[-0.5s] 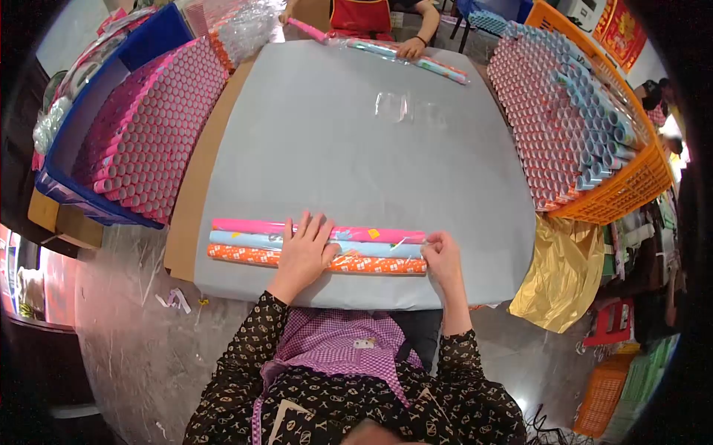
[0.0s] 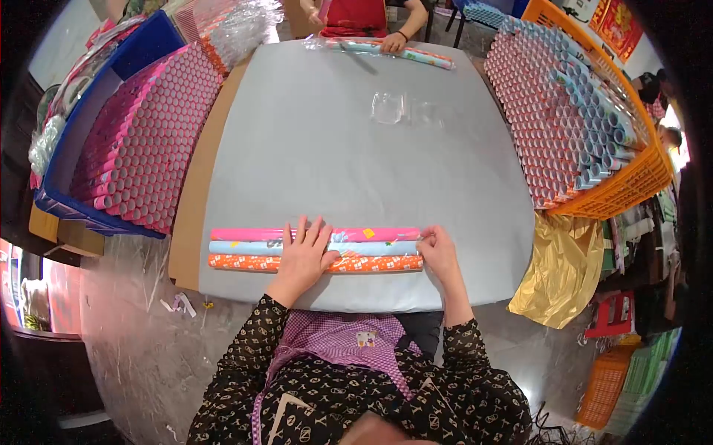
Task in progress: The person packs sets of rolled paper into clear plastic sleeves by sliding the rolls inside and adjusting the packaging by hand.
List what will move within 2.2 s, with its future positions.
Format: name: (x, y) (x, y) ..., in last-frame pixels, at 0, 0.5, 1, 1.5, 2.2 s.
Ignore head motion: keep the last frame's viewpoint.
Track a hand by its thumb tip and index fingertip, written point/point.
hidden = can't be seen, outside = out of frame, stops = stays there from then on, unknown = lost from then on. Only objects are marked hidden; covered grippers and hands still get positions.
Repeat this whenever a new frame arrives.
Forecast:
three paper rolls in a clear plastic sleeve: (316, 249) (311, 247) (313, 248) (315, 249) (331, 248)
left hand: (336, 254)/(328, 227) (346, 253)/(339, 224) (353, 252)/(347, 224) stops
right hand: (419, 243)/(423, 236) (410, 238)/(415, 230) (407, 240)/(411, 232) (415, 242)/(418, 236) (428, 258)/(432, 247)

